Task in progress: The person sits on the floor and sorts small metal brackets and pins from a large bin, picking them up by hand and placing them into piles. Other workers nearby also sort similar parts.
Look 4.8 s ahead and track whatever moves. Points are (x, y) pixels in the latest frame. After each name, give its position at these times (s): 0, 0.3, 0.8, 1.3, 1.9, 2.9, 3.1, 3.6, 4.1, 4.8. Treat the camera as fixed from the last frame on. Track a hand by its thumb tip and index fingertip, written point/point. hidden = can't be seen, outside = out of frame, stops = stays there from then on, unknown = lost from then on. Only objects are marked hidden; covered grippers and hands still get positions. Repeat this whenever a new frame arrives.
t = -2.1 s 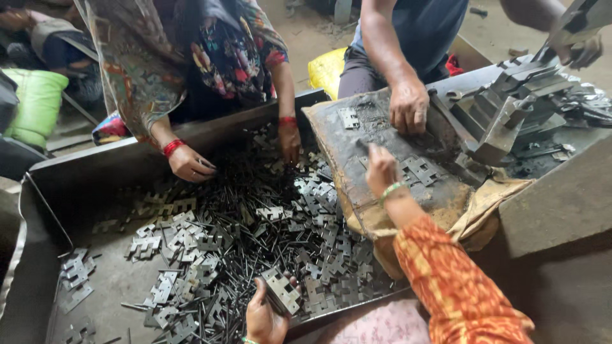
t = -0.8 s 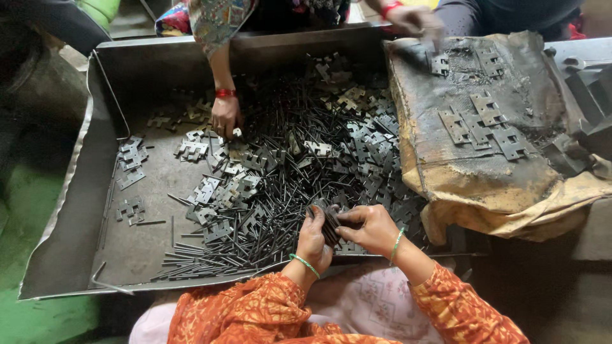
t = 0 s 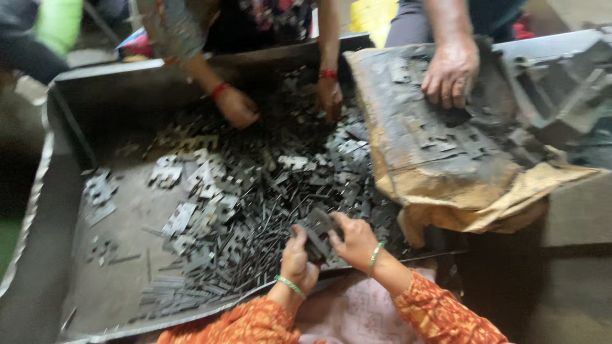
stack of metal hinge plates: (318, 232) (302, 237) (306, 231) (306, 232) (316, 232) (286, 240) (282, 242) (295, 240) (293, 246) (290, 247)
notched steel hinge plate: hidden (401, 135) (418, 130) (439, 124) (439, 124) hidden hidden hidden hidden hidden
left hand: (297, 224)/(309, 224) (282, 222)/(300, 219) (285, 218)/(300, 213) (294, 220)/(303, 215) (305, 225)/(312, 219) (266, 228)/(283, 218) (261, 230)/(278, 220) (274, 226)/(291, 218) (272, 233)/(291, 225) (270, 235)/(290, 226)
right hand: (328, 232)/(328, 217) (401, 145)/(398, 137) (412, 122)/(414, 120) (320, 245)/(318, 231) (326, 233)/(326, 224) (427, 96)/(433, 87) (454, 92)/(462, 85) (428, 116)/(420, 111) (441, 136)/(422, 118) (446, 133)/(438, 123)

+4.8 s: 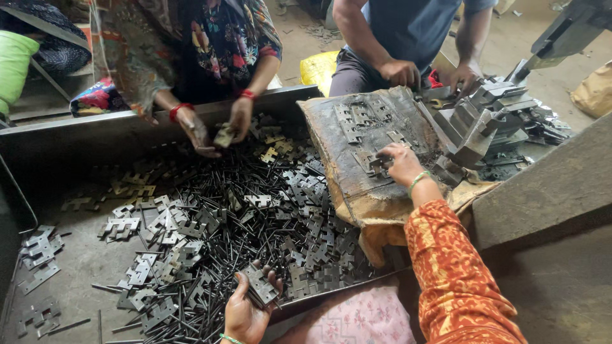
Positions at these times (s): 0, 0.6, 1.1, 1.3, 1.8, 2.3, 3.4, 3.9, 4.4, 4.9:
stack of metal hinge plates: (258, 285) (255, 286) (274, 282) (265, 282) (266, 279) (240, 283) (219, 286) (246, 275) (252, 277) (202, 289)
notched steel hinge plate: hidden hidden hidden hidden hidden (282, 253) hidden (366, 159) stops
left hand: (237, 274)/(257, 263) (233, 274)/(252, 263) (254, 268)/(269, 257) (248, 268)/(265, 255) (248, 269)/(267, 256) (246, 276)/(248, 268) (200, 277)/(219, 267) (226, 268)/(247, 255) (228, 270)/(251, 256) (214, 281)/(217, 270)
right hand: (388, 164)/(380, 156) (389, 168)/(386, 165) (296, 267)/(293, 257) (274, 295)/(271, 275) (281, 278)/(278, 267) (295, 254)/(291, 252) (360, 156)/(351, 155) (254, 285)/(252, 266) (277, 254)/(272, 246) (273, 257)/(265, 255)

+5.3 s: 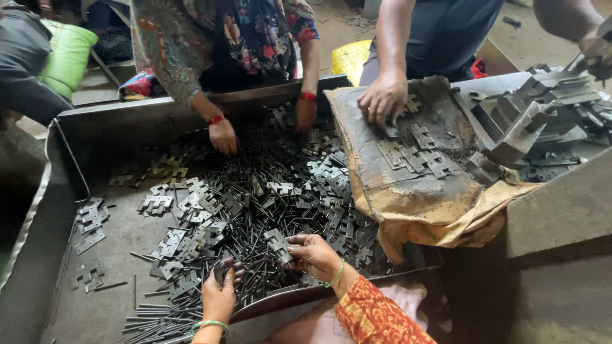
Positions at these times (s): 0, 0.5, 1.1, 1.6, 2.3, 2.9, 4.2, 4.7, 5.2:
stack of metal hinge plates: (224, 272) (236, 270) (236, 269) hidden hidden hidden hidden hidden hidden
notched steel hinge plate: (278, 247) (331, 196) (399, 130) stops
notched steel hinge plate: hidden hidden hidden (260, 258) (291, 220) hidden (366, 135) stops
notched steel hinge plate: hidden hidden hidden hidden hidden hidden (306, 236) (302, 247) (284, 230)
shiny steel hinge leaf: hidden hidden hidden hidden hidden hidden hidden (244, 244) (221, 264)
left hand: (230, 270)/(231, 260) (242, 268)/(245, 260) (226, 256)/(246, 247) (240, 263)/(243, 250) (202, 283)/(198, 279) (217, 268)/(221, 263) (263, 260)/(251, 253) (256, 246)/(245, 246) (221, 249)/(223, 242)
right hand: (289, 247)/(283, 242) (391, 128)/(394, 120) (255, 277)/(258, 264) (285, 258)/(282, 261) (312, 226)/(309, 229) (379, 134)/(382, 134) (318, 240)/(312, 228) (314, 247)/(311, 236) (292, 238)/(286, 226)

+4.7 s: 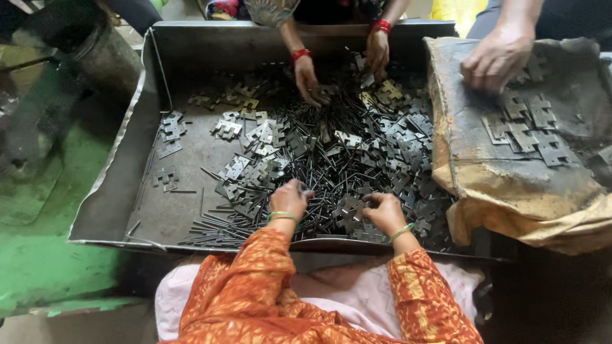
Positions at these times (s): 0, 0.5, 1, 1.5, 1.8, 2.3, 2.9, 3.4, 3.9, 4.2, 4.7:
notched steel hinge plate: (354, 205) (343, 185) (346, 191) (453, 118) (471, 120) (499, 124) (499, 124) hidden hidden hidden hidden
shiny steel hinge leaf: (300, 188) (278, 200) hidden hidden hidden hidden hidden hidden hidden hidden hidden
notched steel hinge plate: hidden hidden hidden hidden hidden hidden (386, 197) (381, 189) (340, 192) (383, 165) (427, 144)
left hand: (311, 192)/(300, 190) (280, 186)/(283, 181) (308, 192)/(290, 188) (282, 193)/(281, 193) (295, 193)/(290, 171) (279, 162)/(284, 161) (313, 207)/(313, 205) (299, 173)/(298, 172) (335, 195)/(329, 190) (255, 206)/(256, 208) (279, 211)/(265, 204)
right hand: (366, 208)/(365, 197) (350, 194)/(346, 180) (354, 196)/(351, 185) (461, 124)/(467, 107) (476, 102)/(485, 81) (350, 218)/(347, 204) (398, 185)/(394, 179) (380, 188)/(381, 174) (348, 199)/(345, 183) (393, 175)/(387, 159) (457, 130)/(471, 102)

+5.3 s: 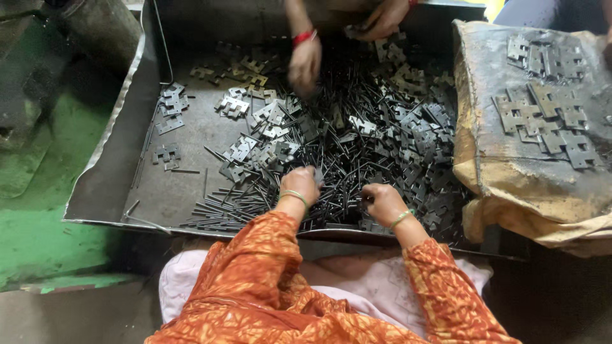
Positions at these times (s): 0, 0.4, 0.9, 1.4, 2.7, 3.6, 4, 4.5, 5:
notched steel hinge plate: (366, 199) (377, 184) (346, 185) (363, 181) (508, 111) stops
left hand: (321, 182)/(309, 177) (317, 191)/(314, 182) (338, 171)/(349, 172) (265, 174)/(261, 175) (309, 203)/(298, 198) (299, 200)/(295, 194) (298, 203)/(296, 196) (295, 187)/(296, 181) (313, 174)/(320, 172)
right hand: (368, 202)/(364, 194) (393, 181)/(393, 177) (355, 193)/(355, 171) (374, 191)/(371, 175) (484, 156)/(479, 143) (407, 191)/(406, 178) (397, 198)/(402, 195) (388, 199)/(394, 191) (364, 183)/(365, 167)

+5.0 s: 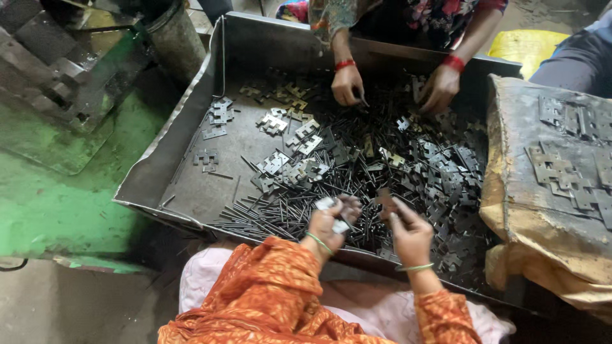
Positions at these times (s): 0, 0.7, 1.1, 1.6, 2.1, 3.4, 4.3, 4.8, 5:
notched steel hinge plate: (387, 204) (403, 203) (408, 203) (411, 206) (510, 194) outside hidden hidden hidden
notched steel hinge plate: hidden hidden hidden hidden hidden hidden (403, 226) (421, 221) (411, 217)
left hand: (339, 199)/(347, 198) (324, 183)/(296, 148) (320, 191)/(294, 162) (326, 206)/(325, 178) (332, 228)/(345, 212) (293, 178)/(302, 171) (335, 224)/(334, 225) (344, 217)/(346, 214) (337, 195)/(339, 197)
right hand: (389, 216)/(392, 200) (411, 219)/(412, 204) (415, 218)/(416, 205) (413, 222)/(415, 208) (490, 207)/(497, 192) (390, 267)/(408, 233) (405, 233)/(410, 225) (426, 225)/(425, 214) (415, 226)/(416, 210)

